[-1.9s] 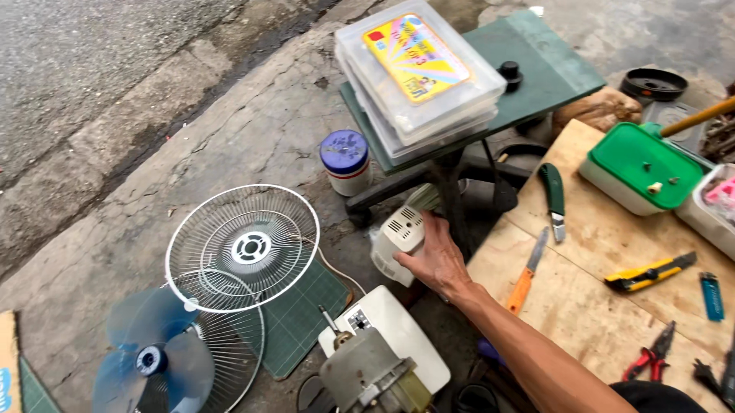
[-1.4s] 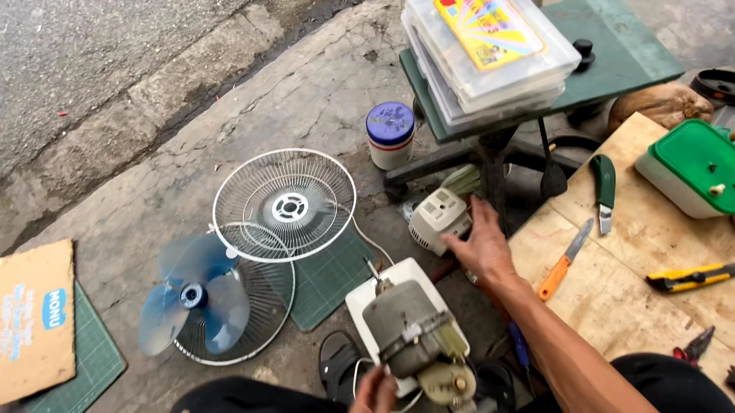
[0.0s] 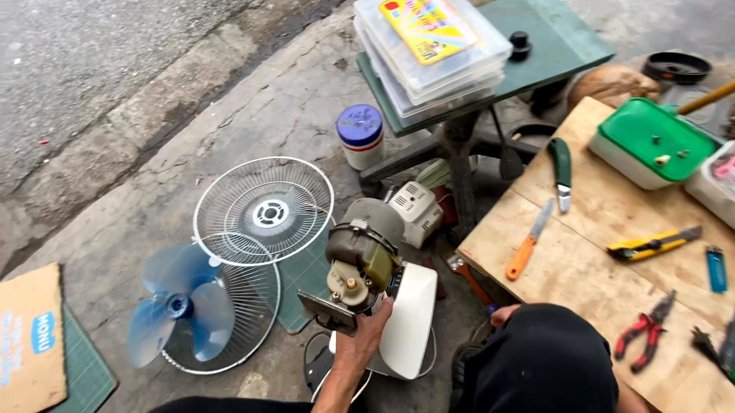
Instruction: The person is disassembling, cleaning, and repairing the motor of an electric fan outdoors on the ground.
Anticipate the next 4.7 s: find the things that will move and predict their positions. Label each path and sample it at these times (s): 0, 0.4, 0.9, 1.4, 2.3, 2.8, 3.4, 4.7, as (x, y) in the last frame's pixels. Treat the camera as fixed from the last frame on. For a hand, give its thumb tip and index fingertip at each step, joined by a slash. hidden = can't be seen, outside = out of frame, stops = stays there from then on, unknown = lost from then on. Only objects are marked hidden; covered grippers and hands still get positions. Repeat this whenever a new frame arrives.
fan body with exposed motor and white base: (373, 281) (370, 261) (338, 254) (328, 252) (285, 266) (282, 270) (287, 268) (309, 255)
orange-handled paintbrush: (469, 278) (465, 271) (447, 279) (490, 233) (289, 226) (242, 241) (282, 224) (340, 202)
left hand: (378, 292)/(372, 276) (359, 283)/(359, 256) (332, 269)/(333, 258) (283, 312)/(278, 279) (257, 297)/(228, 237) (260, 297)/(230, 242) (261, 299)/(230, 243) (246, 290)/(234, 232)
right hand: (511, 307)/(507, 302) (463, 297)/(473, 276) (466, 298)/(472, 294) (496, 260)/(496, 240) (288, 195)/(291, 192) (247, 230)/(254, 227) (278, 226)/(283, 231) (351, 178)/(351, 194)

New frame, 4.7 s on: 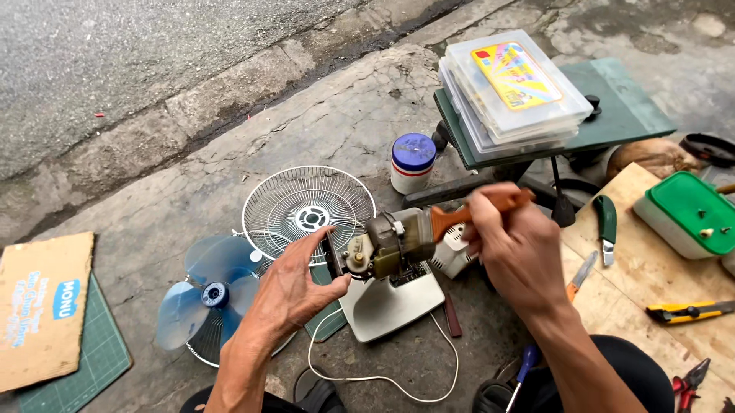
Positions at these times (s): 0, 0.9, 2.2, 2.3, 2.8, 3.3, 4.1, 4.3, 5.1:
fan body with exposed motor and white base: (390, 262) (417, 264) (431, 266) (437, 272) (466, 339) (468, 356) (398, 295) (377, 294) (353, 302)
orange-handled paintbrush: (459, 216) (492, 277) (559, 232) (566, 245) (513, 298) (497, 307) (423, 281) (390, 282) (377, 287)
left hand: (344, 282)/(332, 228) (367, 278)/(349, 229) (427, 276)/(410, 225) (433, 291)/(419, 233) (473, 408)/(474, 332) outside/(475, 356) (383, 334)/(358, 265) (356, 319)/(329, 257) (332, 344)/(300, 270)
right hand: (480, 197)/(472, 211) (521, 269)/(502, 267) (575, 250)/(555, 236) (589, 251)/(570, 239) (517, 254)/(529, 273) (499, 266)/(511, 289) (450, 279)/(435, 287) (419, 278)/(406, 284) (409, 270)/(393, 278)

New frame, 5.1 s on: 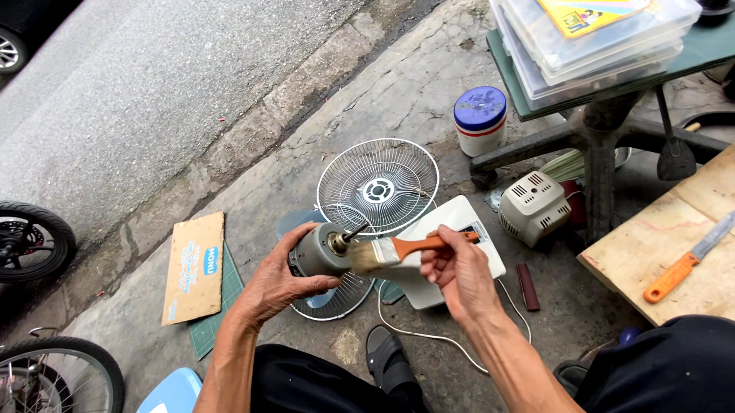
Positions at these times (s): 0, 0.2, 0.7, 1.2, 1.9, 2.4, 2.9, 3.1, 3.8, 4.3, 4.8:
fan body with exposed motor and white base: (373, 258) (377, 260) (377, 262) (382, 255) (417, 240) (386, 251) (373, 257) (376, 253) (385, 250) (382, 265) (374, 272)
orange-handled paintbrush: (408, 247) (400, 225) (388, 250) (429, 231) (510, 272) (543, 275) (510, 251) (509, 250) (509, 271) (447, 302) (434, 304)
left hand: (349, 293)/(327, 230) (349, 292)/(326, 229) (344, 294)/(322, 232) (352, 285)/(330, 226) (415, 247)/(389, 198) (364, 286)/(331, 205) (357, 282)/(337, 237) (353, 278)/(339, 235) (361, 275)/(342, 240) (365, 303)/(340, 267) (366, 307)/(337, 270)
right hand: (440, 229)/(426, 238) (431, 220)/(415, 228) (429, 236)/(413, 248) (446, 226)/(431, 230) (539, 253)/(523, 263) (578, 254)/(562, 267) (542, 228)/(530, 241) (542, 228)/(529, 241) (538, 242)/(525, 260) (402, 226)/(428, 254) (393, 226)/(413, 245)

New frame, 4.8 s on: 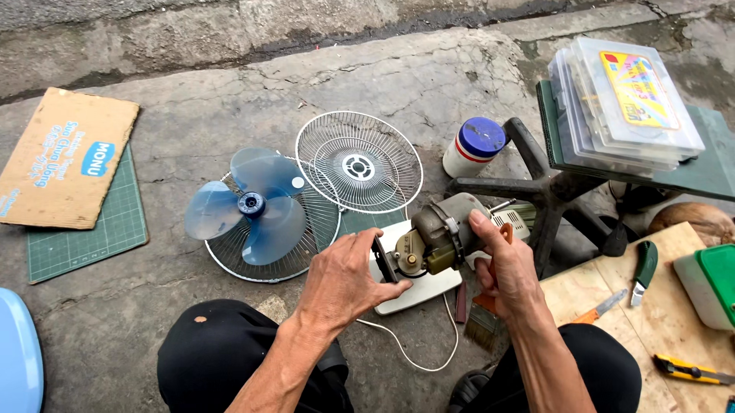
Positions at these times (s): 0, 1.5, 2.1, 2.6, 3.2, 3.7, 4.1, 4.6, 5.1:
fan body with exposed motor and white base: (427, 250) (455, 242) (450, 240) (447, 242) (442, 239) (452, 239) (452, 245) (481, 248) (471, 241)
orange-handled paintbrush: (487, 301) (492, 288) (490, 292) (494, 300) (523, 262) (596, 283) (656, 301) (646, 348) (639, 358)
left hand: (405, 284)/(382, 234) (408, 265)/(390, 230) (420, 257)/(403, 223) (443, 239)/(425, 215) (462, 262)/(435, 239) (465, 258)/(453, 232) (423, 240)/(415, 215) (441, 182)/(447, 181) (441, 181)/(440, 178)
right hand: (473, 213)/(473, 237) (512, 198)/(495, 224) (511, 196)/(494, 220) (505, 201)/(496, 224) (462, 189)/(471, 203) (524, 185)/(509, 192) outside/(701, 290) (724, 372)/(725, 376) outside

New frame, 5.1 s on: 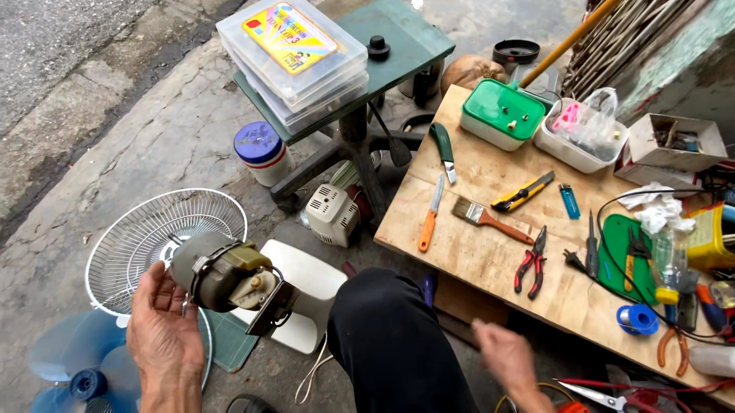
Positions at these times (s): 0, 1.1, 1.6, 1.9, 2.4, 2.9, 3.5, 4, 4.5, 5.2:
fan body with exposed motor and white base: (247, 287) (251, 305) (249, 295) (235, 295) (225, 296) (241, 291) (217, 312) (216, 330) (211, 339) (223, 346)
blue-handled screwdriver: (428, 290) hidden hidden hidden (344, 276) (362, 279) (319, 288) (319, 305) (311, 315) (302, 337)
left hand: (152, 275)/(160, 267) (147, 256)/(174, 254) (178, 243)/(198, 240) (165, 244)/(189, 239) (148, 248)/(166, 252) (142, 251)/(164, 248) (142, 292)/(167, 287) (141, 329)/(169, 305) (143, 324)/(162, 327) (145, 332)/(164, 325)

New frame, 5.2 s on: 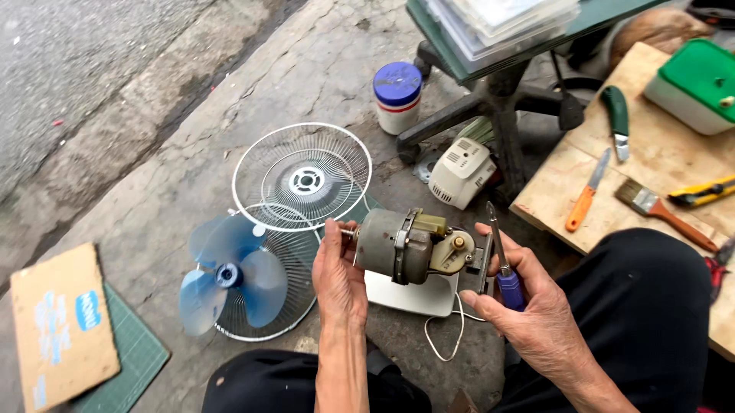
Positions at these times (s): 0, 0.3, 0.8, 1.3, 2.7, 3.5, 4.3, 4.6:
fan body with exposed motor and white base: (408, 255) (418, 254) (416, 247) (406, 254) (405, 218) (349, 215) (339, 189) (327, 193)
blue-handled screwdriver: (503, 264) (508, 267) (599, 258) (552, 258) (528, 257) hidden (432, 172) (415, 157)
left hand: (331, 226)/(341, 225) (336, 222)/(347, 227) (336, 214)/(351, 216) (327, 221)/(344, 217) (352, 112)/(363, 140) (196, 154)/(240, 157) (173, 193)/(222, 178) (171, 226)/(220, 212)
right hand: (465, 299)/(489, 281) (473, 297)/(493, 273) (571, 263)/(563, 243) (546, 270)/(535, 238) (540, 275)/(533, 256) unknown

